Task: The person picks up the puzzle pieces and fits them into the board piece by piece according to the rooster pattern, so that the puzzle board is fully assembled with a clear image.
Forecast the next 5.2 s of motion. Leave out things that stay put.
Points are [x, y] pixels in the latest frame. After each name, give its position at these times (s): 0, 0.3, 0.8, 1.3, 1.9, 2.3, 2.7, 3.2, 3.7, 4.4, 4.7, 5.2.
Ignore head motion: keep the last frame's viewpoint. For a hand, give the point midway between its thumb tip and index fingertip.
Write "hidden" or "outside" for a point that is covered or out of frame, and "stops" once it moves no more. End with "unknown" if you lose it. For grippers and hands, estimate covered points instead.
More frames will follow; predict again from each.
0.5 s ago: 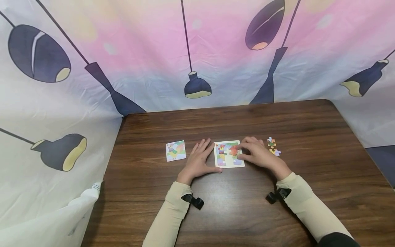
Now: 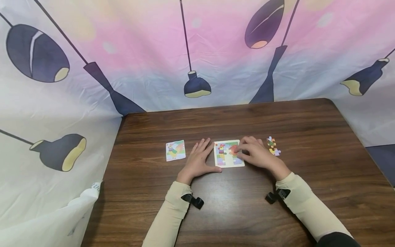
lavender and yellow puzzle piece: [275, 152] [275, 152] [275, 152] [275, 152] [275, 153] [259, 155] [230, 159] [229, 159] stops
right hand: [231, 155] [232, 155] [235, 151] [272, 153] [272, 155] [257, 157] [229, 162] [225, 162] [226, 162] [263, 142] [266, 142] [268, 143]

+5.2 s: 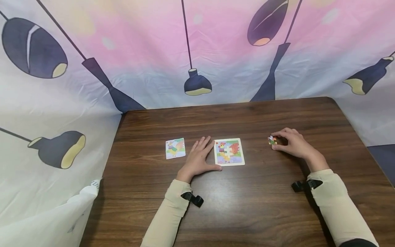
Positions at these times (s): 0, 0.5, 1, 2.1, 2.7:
multicolored puzzle piece with white tab: [272, 141] [255, 143] [229, 149] stops
right hand: [269, 142] [250, 145] [223, 152] stops

